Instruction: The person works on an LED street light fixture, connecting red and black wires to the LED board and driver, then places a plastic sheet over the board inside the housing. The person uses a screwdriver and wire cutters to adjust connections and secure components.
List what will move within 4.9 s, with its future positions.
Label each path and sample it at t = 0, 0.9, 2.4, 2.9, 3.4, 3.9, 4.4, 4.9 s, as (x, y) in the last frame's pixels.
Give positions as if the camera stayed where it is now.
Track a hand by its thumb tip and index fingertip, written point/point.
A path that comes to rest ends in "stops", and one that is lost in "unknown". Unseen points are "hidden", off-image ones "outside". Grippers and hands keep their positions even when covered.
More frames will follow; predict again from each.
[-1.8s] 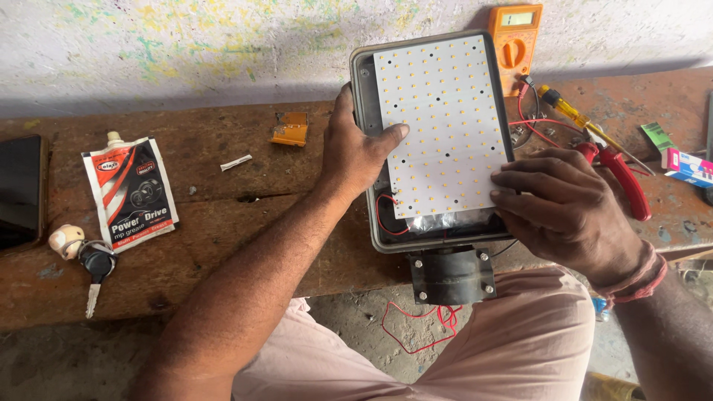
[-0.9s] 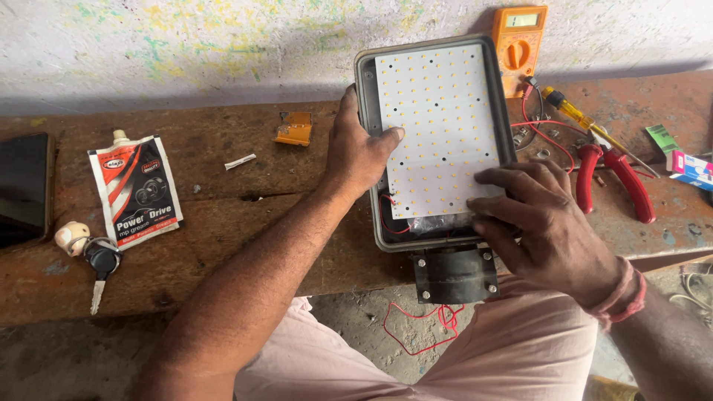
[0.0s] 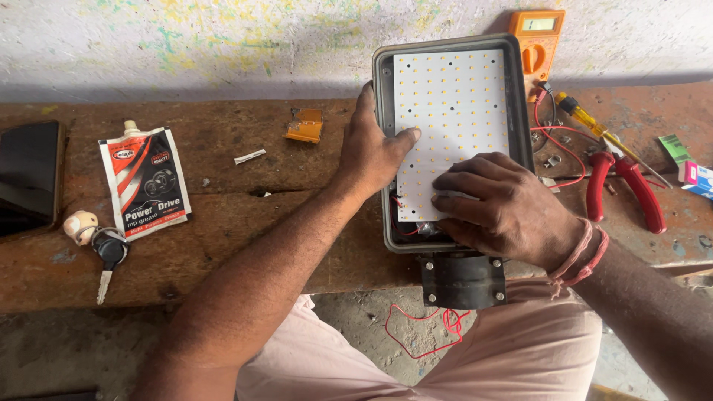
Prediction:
grey street light housing: (455, 154) (454, 151) (401, 190) (406, 195) stops
white LED board: (452, 135) (451, 135) (411, 180) (414, 185) stops
left hand: (414, 131)/(390, 88) (424, 134)/(401, 108) (404, 154)/(413, 119) (404, 163)/(410, 114) (374, 152)/(379, 110) (368, 156)/(369, 116) (368, 147)/(368, 110) (347, 153)/(342, 139)
right hand: (450, 232)/(439, 204) (446, 230)/(437, 212) (460, 241)/(441, 249) (465, 339)/(461, 345) (394, 306)/(396, 295) (377, 307)/(381, 302) (511, 312)/(498, 301) (509, 235)/(514, 220)

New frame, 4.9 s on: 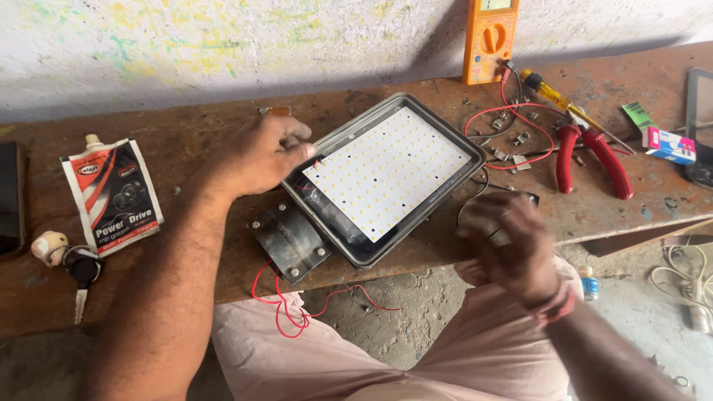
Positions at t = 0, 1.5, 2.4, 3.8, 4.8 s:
grey street light housing: (379, 184) (362, 176) stops
white LED board: (387, 174) (375, 181) (377, 176) (376, 161) (370, 177)
left hand: (312, 151)/(307, 137) (340, 133)/(336, 103) (348, 226)/(389, 151) (352, 204)/(348, 190) (373, 231)/(384, 203)
right hand: (479, 220)/(482, 204) (417, 217)/(425, 200) (432, 138)/(428, 119) (438, 142)/(431, 128) (437, 155)/(436, 140)

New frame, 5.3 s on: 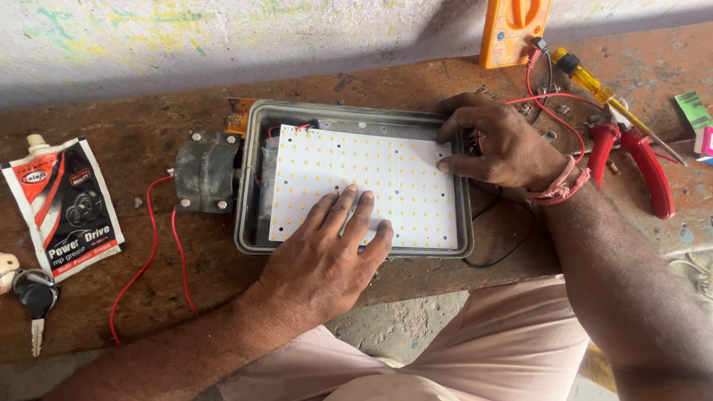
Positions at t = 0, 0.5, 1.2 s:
left hand: (372, 257)/(380, 224) (374, 263)/(380, 224) (380, 273)/(361, 203)
right hand: (447, 167)/(444, 143) (457, 151)/(449, 140) (449, 170)/(445, 143)

